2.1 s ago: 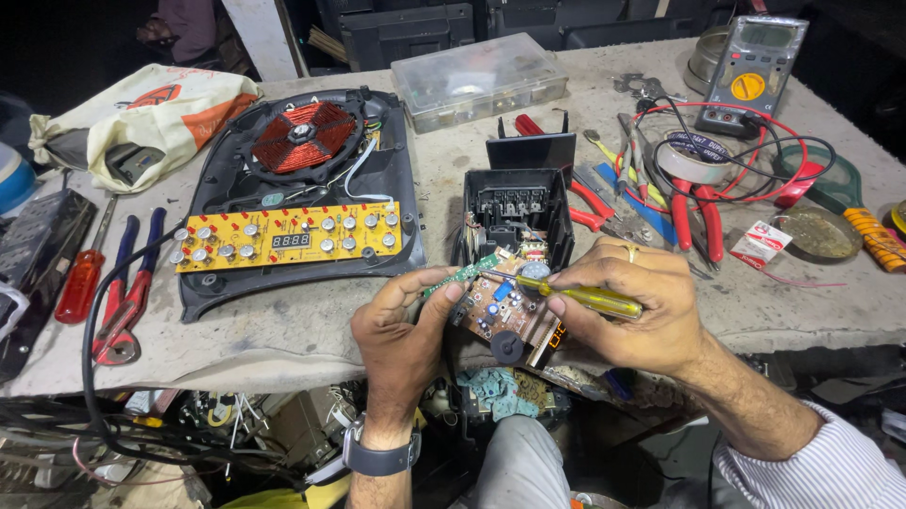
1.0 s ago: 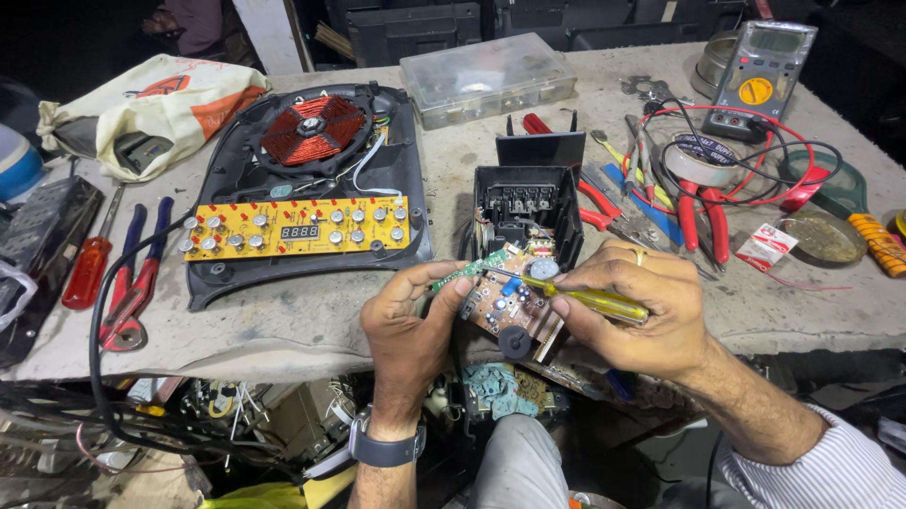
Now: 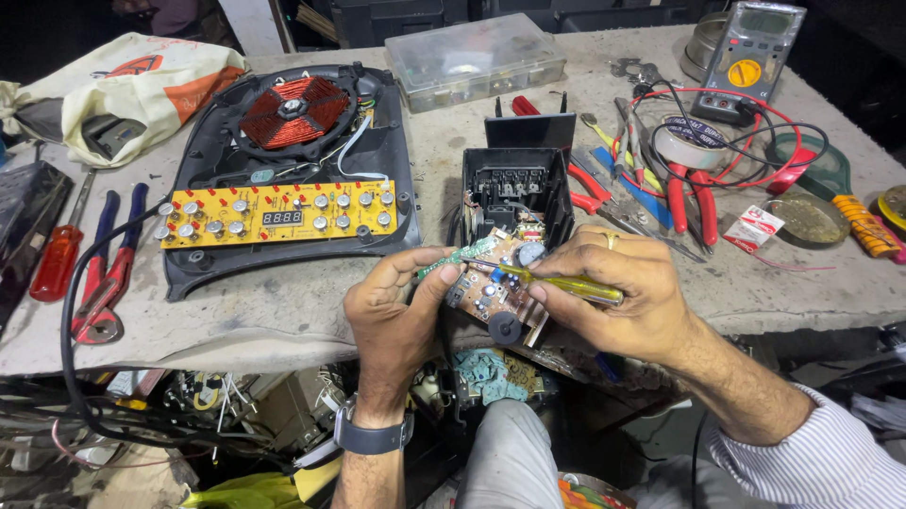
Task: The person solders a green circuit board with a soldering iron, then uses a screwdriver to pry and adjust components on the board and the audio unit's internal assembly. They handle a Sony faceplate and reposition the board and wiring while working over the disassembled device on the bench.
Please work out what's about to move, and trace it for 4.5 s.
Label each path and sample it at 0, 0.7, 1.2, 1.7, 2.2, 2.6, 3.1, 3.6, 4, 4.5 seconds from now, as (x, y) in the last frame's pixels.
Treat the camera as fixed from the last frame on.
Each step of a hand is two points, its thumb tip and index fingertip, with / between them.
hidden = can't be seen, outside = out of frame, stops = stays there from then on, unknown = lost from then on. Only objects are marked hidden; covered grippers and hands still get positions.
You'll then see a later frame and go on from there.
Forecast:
yellow-handled screwdriver: (559, 283) (563, 281) (577, 281) (568, 275) (548, 283) (544, 283) stops
left hand: (452, 268)/(444, 251) (451, 267)/(441, 246) (448, 274)/(446, 247) (449, 274)/(430, 239) (449, 275)/(432, 241) (447, 272)/(429, 241) (445, 271)/(422, 236) (446, 272)/(416, 225) stops
right hand: (540, 292)/(541, 268) (544, 290)/(545, 266) (553, 286)/(565, 260) (549, 285)/(557, 263) (534, 294)/(539, 269) (533, 296)/(533, 269) (533, 294)/(535, 266) (530, 294)/(534, 269) (532, 295)/(534, 270) (527, 298)/(525, 270)

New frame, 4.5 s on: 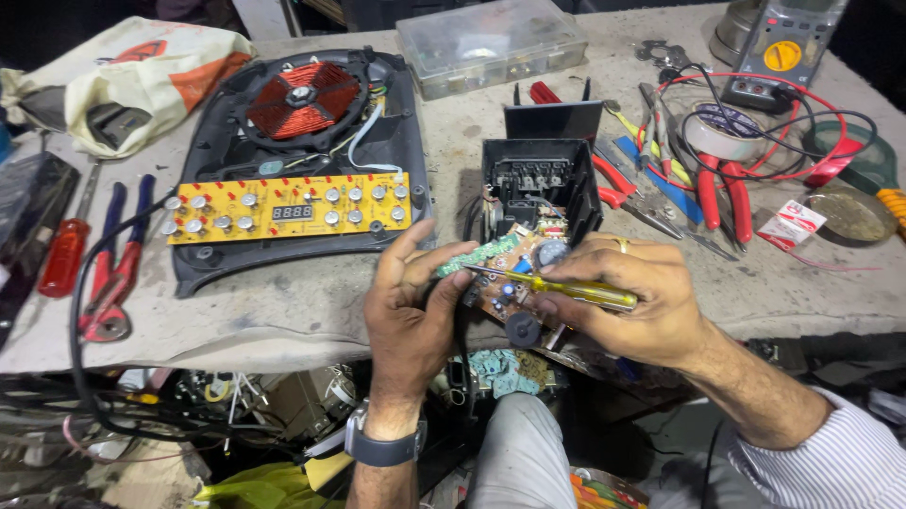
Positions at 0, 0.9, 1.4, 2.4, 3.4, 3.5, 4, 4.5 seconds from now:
yellow-handled screwdriver: (566, 288) (564, 272) (563, 273) (582, 264) (669, 273) (654, 282) (615, 315) (578, 315)
left hand: (464, 273)/(429, 223) (463, 270)/(427, 222) (462, 272)/(430, 224) (463, 272)/(435, 227) (476, 276)/(469, 256) (479, 278)/(470, 256) (477, 277)/(457, 249) (478, 280)/(454, 250)
right hand: (553, 302)/(552, 273) (554, 293)/(551, 259) (553, 293)/(554, 261) (562, 283)/(569, 251) (610, 266)/(627, 234) (597, 278)/(607, 245) (552, 300)/(571, 284) (532, 302)/(548, 287)

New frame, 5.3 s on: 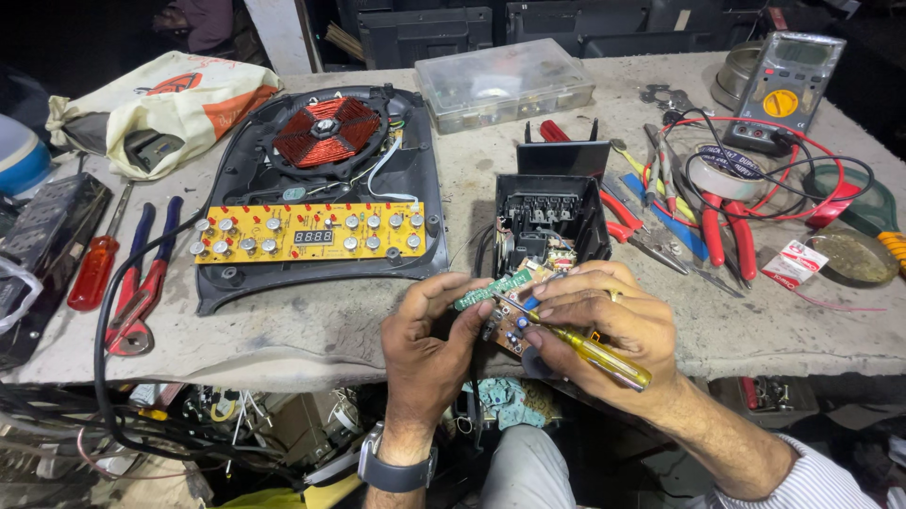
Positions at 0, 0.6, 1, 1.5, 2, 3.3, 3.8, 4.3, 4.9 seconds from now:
yellow-handled screwdriver: (580, 345) (669, 307) (657, 308) (707, 316) (767, 289) hidden hidden hidden hidden
narrow green-backed circuit board strip: (493, 288) (490, 289) (491, 289) (488, 285) (485, 280) (507, 250) stops
left hand: (486, 306)/(466, 276) (484, 302)/(461, 270) (484, 304)/(460, 268) (483, 300)/(470, 273) (479, 294)/(477, 277) (483, 248)/(486, 239) (482, 244)/(484, 237) (485, 253)/(489, 241) (484, 260)/(487, 246)
right hand: (530, 335)/(549, 318) (613, 295)/(617, 276) (606, 301)/(611, 282) (678, 297)/(659, 283) (746, 268)/(724, 256) (659, 240)/(663, 215) (569, 262)/(565, 242) (561, 268)/(564, 245) (562, 269)/(567, 248)

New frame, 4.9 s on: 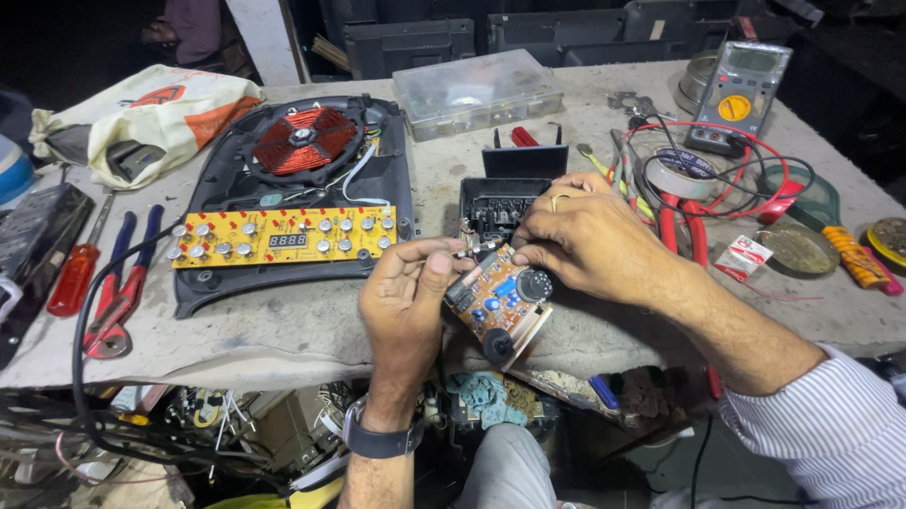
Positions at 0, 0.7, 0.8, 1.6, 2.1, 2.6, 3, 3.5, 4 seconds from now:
narrow green-backed circuit board strip: (473, 250) (475, 235) (479, 234) (484, 231) (486, 222) (473, 232) (467, 246) (480, 225) (483, 224)
left hand: (444, 258)/(448, 245) (471, 303)/(427, 256) (472, 306)/(425, 260) (474, 307)/(430, 258) (478, 302)/(437, 250) (474, 295)/(456, 250) stops
right hand: (520, 265)/(525, 245) (519, 265)/(526, 246) (520, 265)/(527, 245) (530, 259)/(529, 242) (523, 242)/(511, 213) (511, 224)/(497, 211) (501, 227)/(488, 216) (538, 281)/(531, 263) (529, 259)/(526, 214)

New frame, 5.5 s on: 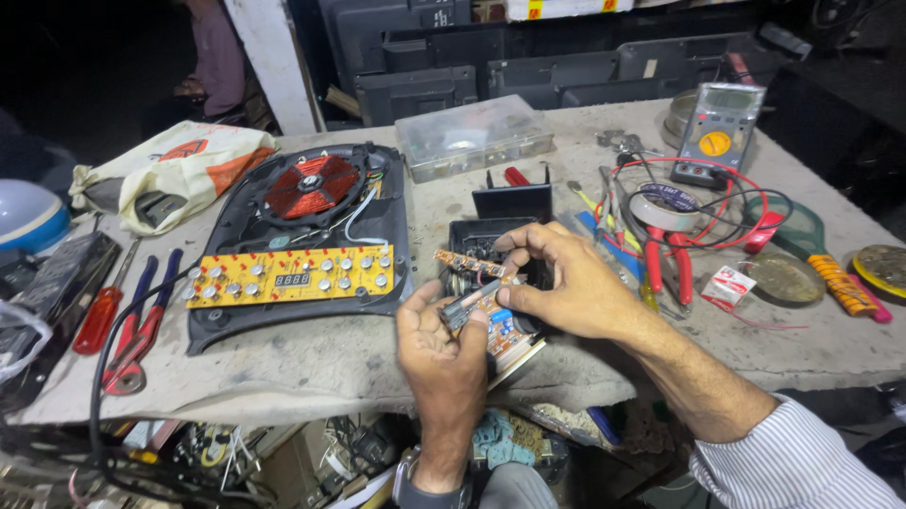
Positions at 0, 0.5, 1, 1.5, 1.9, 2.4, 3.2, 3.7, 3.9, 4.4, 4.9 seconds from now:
black Sony faceplate: (512, 201) (512, 201) (516, 197) (540, 177) (542, 181) (526, 161) (555, 178) (558, 189) (563, 189) (572, 191) (573, 192)
right hand: (508, 296)/(504, 248) (577, 168)/(584, 181) (545, 191)/(551, 187) (560, 158)/(570, 130) (542, 183)/(551, 141) (523, 206)/(542, 130) (536, 222)/(595, 134) (558, 257)/(593, 133) (559, 258)/(599, 127) (562, 263)/(613, 130) (562, 264)/(611, 133)

